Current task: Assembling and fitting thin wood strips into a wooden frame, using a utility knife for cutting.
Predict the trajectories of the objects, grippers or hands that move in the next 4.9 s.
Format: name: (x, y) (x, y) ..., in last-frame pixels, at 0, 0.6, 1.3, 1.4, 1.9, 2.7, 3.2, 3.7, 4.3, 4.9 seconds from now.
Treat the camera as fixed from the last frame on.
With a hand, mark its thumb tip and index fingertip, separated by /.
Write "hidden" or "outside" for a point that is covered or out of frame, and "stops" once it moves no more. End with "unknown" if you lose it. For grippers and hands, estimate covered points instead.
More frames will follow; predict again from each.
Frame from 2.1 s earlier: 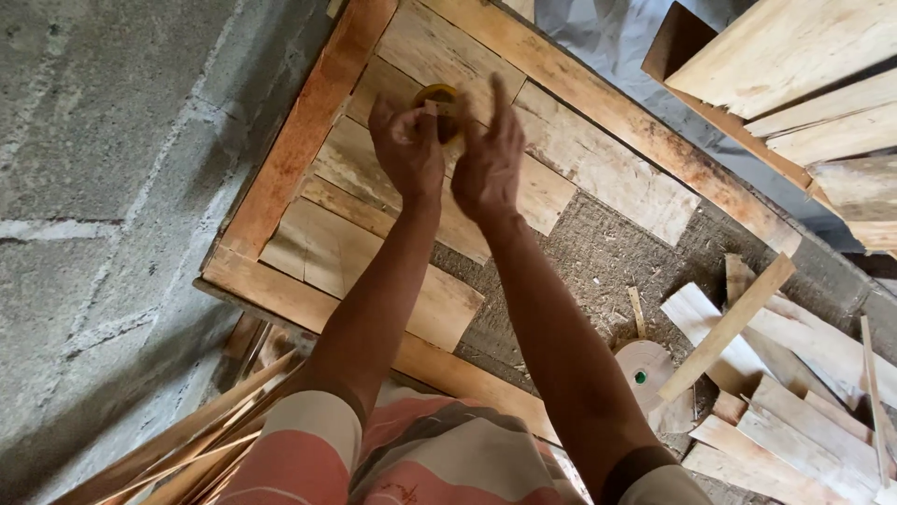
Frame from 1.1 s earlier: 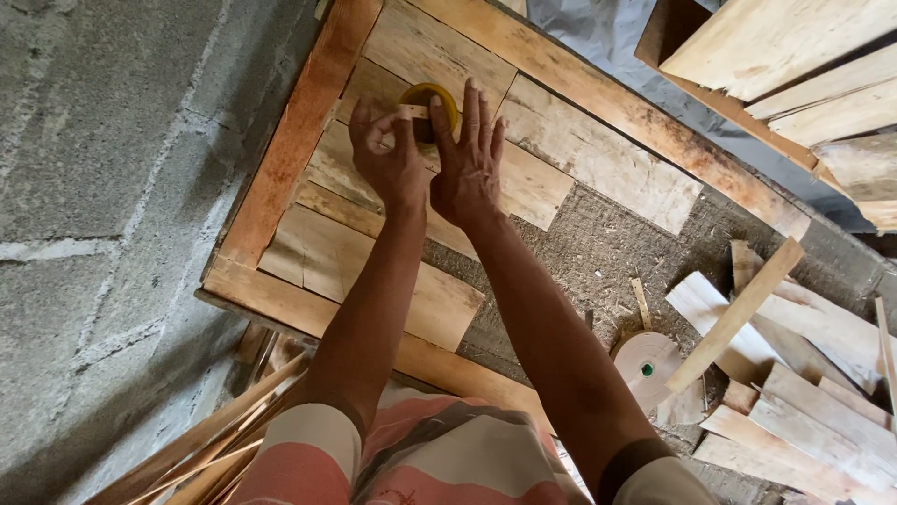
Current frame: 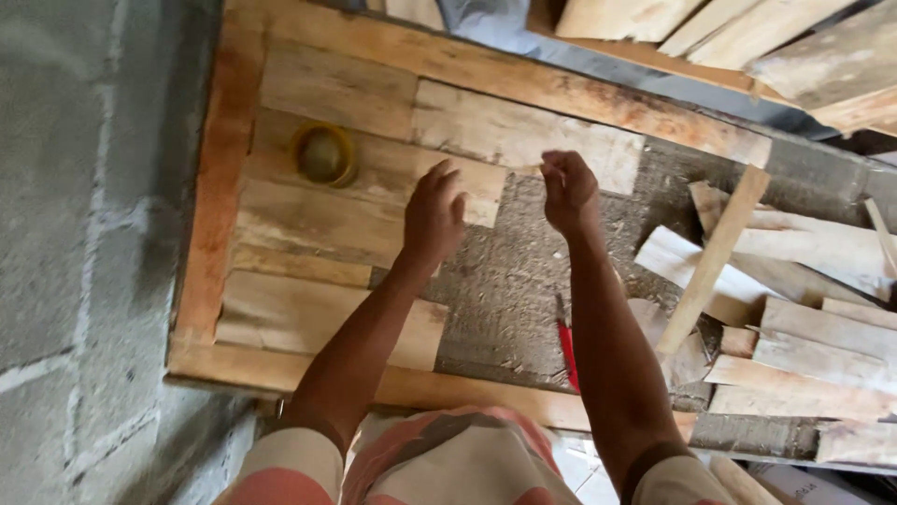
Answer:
small piece of brown paper tape: (531, 171) (568, 201) (545, 121) (543, 120) (542, 116) (539, 115) (536, 108) (534, 110) hidden hidden
left hand: (464, 195)/(457, 171) (529, 153)/(525, 109) (527, 146)/(532, 109) (524, 142)/(538, 108) (500, 138)/(546, 112) (505, 142)/(541, 115) (502, 143)/(539, 112) (518, 137)/(521, 90) (520, 136)/(520, 89) (519, 133)/(518, 82)
right hand: (546, 163)/(548, 159) (593, 194)/(588, 194) (558, 104)/(549, 92) (557, 102)/(546, 96) (555, 101)/(543, 91) (548, 103)/(544, 92) (551, 84)/(547, 86) (542, 96)/(551, 80) (590, 44)/(562, 78) (567, 72)/(564, 73)

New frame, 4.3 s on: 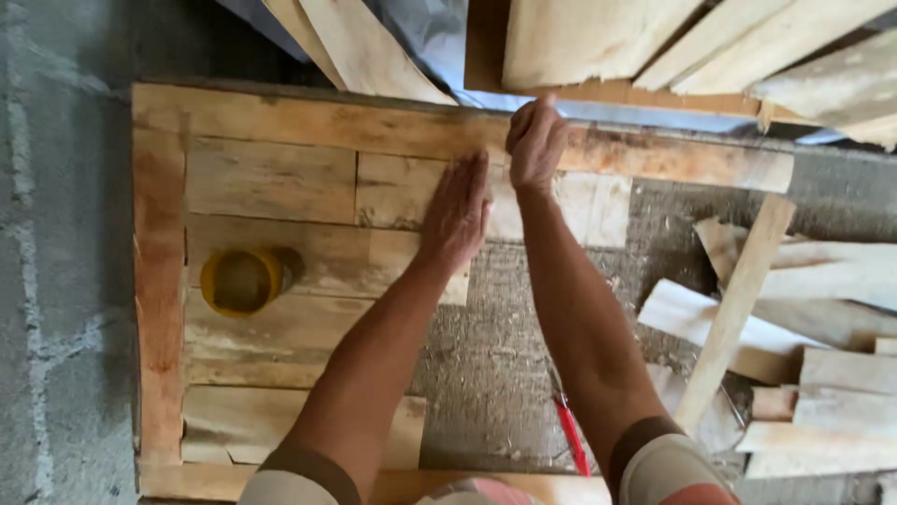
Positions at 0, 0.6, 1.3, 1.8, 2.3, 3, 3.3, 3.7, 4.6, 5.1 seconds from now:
yellow plastic cup: (242, 281) (242, 281) (242, 281) (242, 281) (256, 283) (467, 140) (482, 131) (471, 132) (449, 165) (449, 165)
left hand: (489, 199)/(480, 152) (487, 195)/(476, 146) (483, 231)/(465, 186) (313, 299)/(207, 322) (303, 281)/(241, 272) (495, 172)/(460, 130) (504, 165)/(472, 122) (493, 181)/(437, 121) outside/(340, 502) (331, 478)/(350, 461)
right hand: (556, 93)/(528, 133) (529, 130)/(527, 131) (533, 177)/(540, 144) (535, 187)/(542, 158) (537, 185)/(541, 160) (549, 197)/(558, 165) (547, 193)/(555, 163) (541, 191)/(557, 159) (547, 256)/(567, 225) outside

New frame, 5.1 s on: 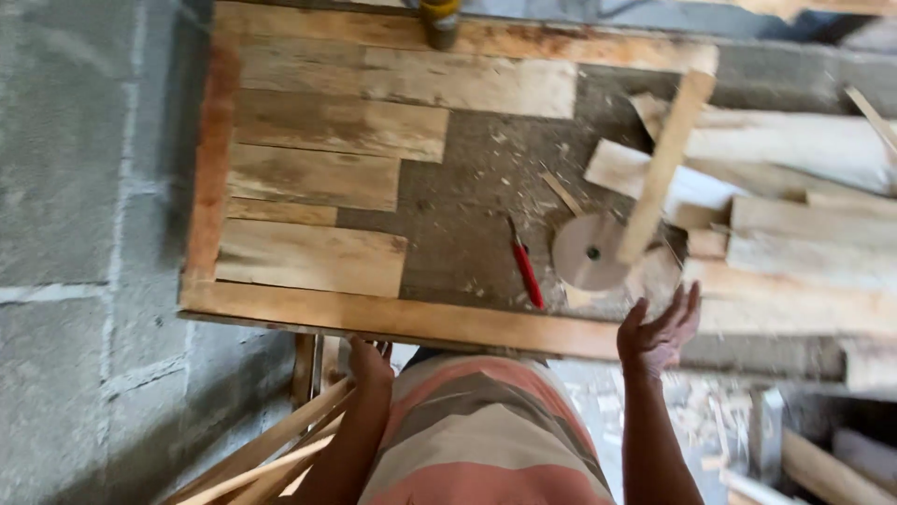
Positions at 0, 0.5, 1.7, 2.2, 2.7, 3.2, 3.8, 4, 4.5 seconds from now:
long orange wood strip with a knot: (848, 297) (848, 297) (848, 297) (848, 297) (848, 297) (848, 297) outside outside outside
left hand: (349, 333)/(367, 327) (369, 325)/(384, 325) (570, 348)/(557, 343) (578, 341)/(564, 328) (564, 352)/(554, 344) (676, 284)/(661, 264) (644, 299)/(641, 300) (650, 307)/(646, 306) (725, 345)/(719, 329)
right hand: (640, 298)/(679, 278) (656, 361)/(683, 361) (714, 385)/(765, 372) (704, 369)/(765, 361) (726, 366)/(757, 350) (787, 326)/(794, 319) (896, 340)/(889, 329) outside (896, 339)/(884, 345)

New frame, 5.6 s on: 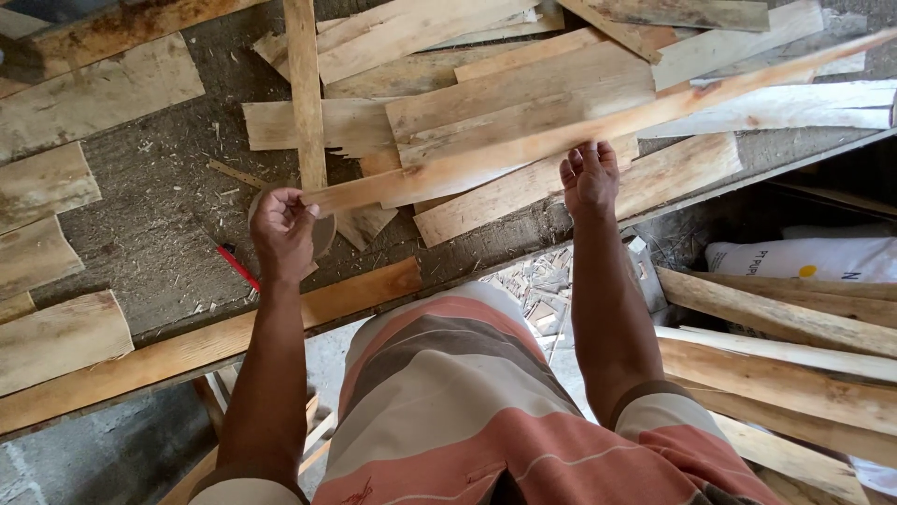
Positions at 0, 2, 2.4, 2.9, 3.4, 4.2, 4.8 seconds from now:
long orange wood strip with a knot: (617, 125) (840, 246) (682, 230) (501, 220) (474, 192) (266, 164) (222, 165)
left hand: (314, 205)/(304, 197) (404, 246)/(397, 233) (421, 220)/(408, 203) (410, 189)/(425, 163) (341, 231)/(333, 228) (171, 209)/(172, 210) (158, 224)/(163, 227)
right hand: (591, 137)/(591, 134) (828, 221)/(874, 200) (739, 314)/(752, 308) (676, 264)/(684, 259) (617, 149)/(628, 142) (361, 250)/(350, 237) (273, 261)/(267, 246)

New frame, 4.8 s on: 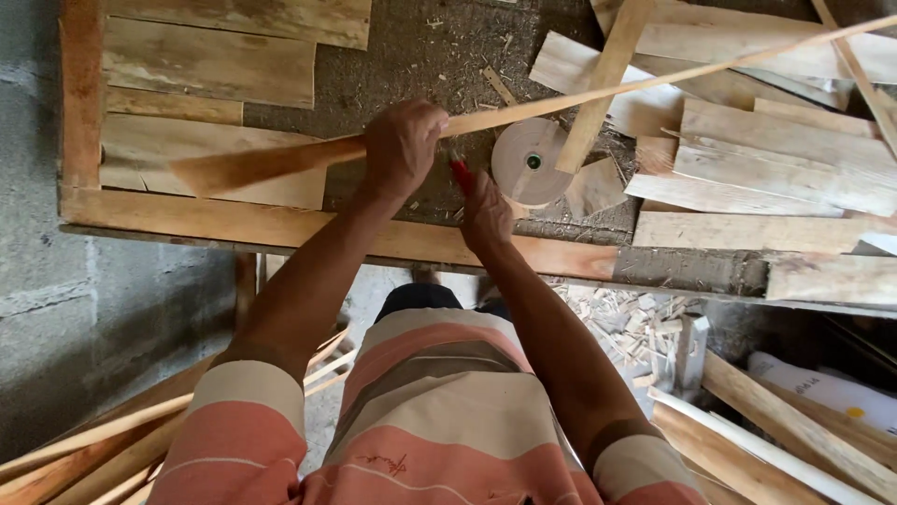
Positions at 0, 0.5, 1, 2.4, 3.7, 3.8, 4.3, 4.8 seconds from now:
long orange wood strip with a knot: (561, 102) (582, 108) (581, 109) (555, 112) (570, 90) (568, 91) stops
red utility knife: (461, 174) (514, 242) (530, 247) (569, 122) (462, 132) stops
left hand: (443, 120)/(441, 125) (447, 140)/(444, 141) (454, 139)/(448, 139) (390, 133)/(383, 126) (449, 136)/(445, 122) (452, 134)/(446, 117) (443, 141)/(445, 137) (442, 139)/(447, 133)
right hand: (471, 198)/(474, 181) (519, 272)/(527, 247) (530, 274)/(541, 251) (538, 105)/(540, 114) (473, 166)/(467, 119) (474, 166)/(467, 120) (471, 156)/(463, 119) (473, 157)/(461, 118)

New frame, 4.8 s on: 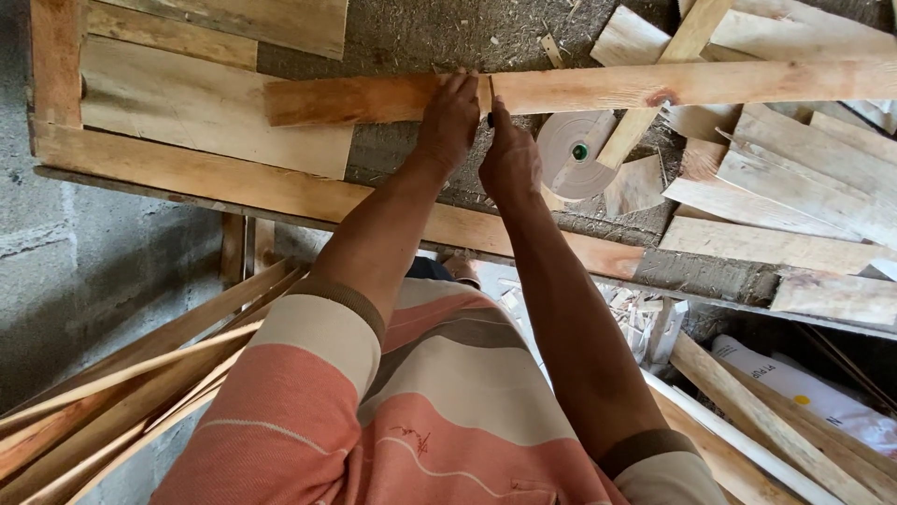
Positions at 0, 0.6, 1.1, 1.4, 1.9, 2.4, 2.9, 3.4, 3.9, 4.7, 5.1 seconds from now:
red utility knife: (492, 112) (490, 122) (488, 126) (489, 132) (495, 148) (492, 108) (490, 106) (488, 107) (493, 136) (490, 109) (489, 108)
left hand: (467, 114)/(473, 109) (463, 105)/(469, 100) (466, 99)/(464, 108) (472, 96)/(468, 98) (475, 94)/(474, 84) (462, 106)/(467, 96) (468, 103)/(469, 99) (464, 105)/(467, 94) (466, 99)/(467, 98) (466, 97)/(467, 94) (464, 102)/(467, 107)
right hand: (501, 141)/(495, 97) (504, 143)/(491, 107) (501, 151)/(490, 114) (500, 157)/(490, 119) (504, 172)/(497, 132) (505, 131)/(500, 90) (499, 123)/(496, 87) (501, 127)/(487, 92) (506, 157)/(492, 125) (496, 127)/(498, 91) (498, 121)/(495, 87)

